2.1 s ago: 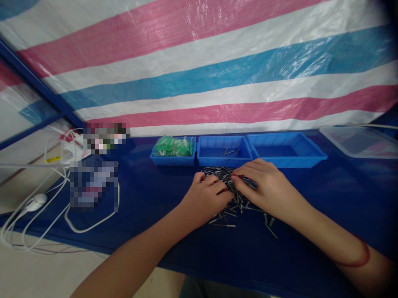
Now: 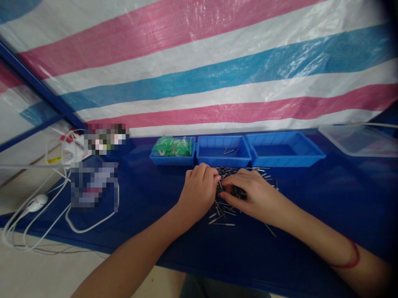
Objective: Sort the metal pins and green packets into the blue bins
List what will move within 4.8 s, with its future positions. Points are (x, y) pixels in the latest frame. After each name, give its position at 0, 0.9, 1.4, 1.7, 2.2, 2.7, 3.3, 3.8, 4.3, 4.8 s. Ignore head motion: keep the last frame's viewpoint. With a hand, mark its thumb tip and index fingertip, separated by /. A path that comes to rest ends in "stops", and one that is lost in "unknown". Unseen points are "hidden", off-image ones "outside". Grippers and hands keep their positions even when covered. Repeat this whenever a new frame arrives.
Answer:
metal pin: hidden (225, 176) (223, 174) (233, 150) hidden hidden hidden hidden hidden hidden
metal pin: hidden hidden hidden hidden hidden hidden hidden (221, 186) (224, 177) (222, 171)
left hand: (218, 178)/(216, 179) (225, 182)/(225, 181) (223, 179)/(223, 173) (216, 180)/(219, 175) (219, 189)/(217, 190) (221, 192)/(215, 189) (223, 198)/(215, 192) (224, 188)/(217, 187) (223, 184)/(224, 187) (224, 181)/(221, 175)
right hand: (223, 194)/(224, 192) (230, 178)/(227, 180) (232, 176)/(229, 177) (241, 154)/(242, 154) (235, 173)/(234, 173) (231, 180)/(230, 183) (227, 188)/(226, 191) (224, 191)/(225, 193) (229, 181)/(227, 181) (233, 174)/(228, 175)

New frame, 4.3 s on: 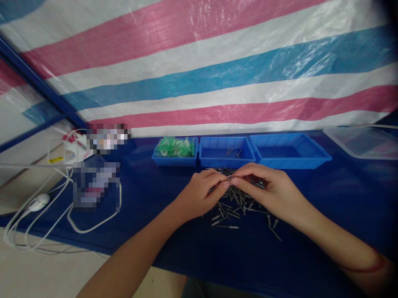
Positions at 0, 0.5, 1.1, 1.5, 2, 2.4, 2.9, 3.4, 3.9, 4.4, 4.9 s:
metal pin: (229, 178) (227, 173) (233, 155) hidden hidden hidden hidden hidden hidden hidden hidden
metal pin: hidden hidden hidden hidden hidden hidden hidden hidden (229, 176) (230, 178) (235, 154)
left hand: (228, 185)/(229, 189) (229, 183)/(226, 176) (227, 197)/(226, 192) (230, 199)/(227, 195) (230, 198)/(227, 196) (229, 195)/(226, 194) (230, 195)/(226, 193) (227, 180)/(233, 175) (226, 180)/(227, 177) (229, 183)/(231, 182) (235, 201)/(235, 194)
right hand: (234, 182)/(232, 182) (238, 175)/(233, 176) (241, 165)/(239, 161) (239, 178)/(235, 175) (237, 180)/(234, 180) (237, 180)/(234, 181) (237, 182)/(234, 182) (228, 190)/(226, 191) (231, 183)/(230, 184) (236, 181)/(230, 179) (240, 158)/(242, 153)

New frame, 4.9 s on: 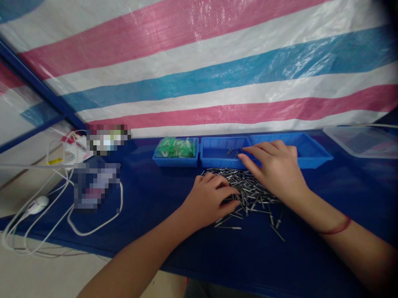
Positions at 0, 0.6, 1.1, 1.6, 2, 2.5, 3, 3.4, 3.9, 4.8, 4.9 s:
left hand: (238, 202)/(238, 194) (236, 197)/(231, 195) (235, 201)/(228, 197) (229, 195)/(227, 192) (229, 194)/(225, 192) (228, 193)/(225, 191) (226, 185)/(228, 183) (226, 177)/(230, 175) (232, 182)/(233, 176) (232, 181)/(229, 181) (230, 179)/(227, 176)
right hand: (243, 158)/(244, 153) (245, 174)/(240, 171) (244, 179)/(240, 180) (243, 180)/(241, 183) (242, 181)/(240, 183) (242, 181)/(240, 184) (240, 184)/(238, 184) (238, 182)/(235, 179) (239, 178)/(235, 177) (243, 180)/(236, 178) (243, 177)/(236, 176)

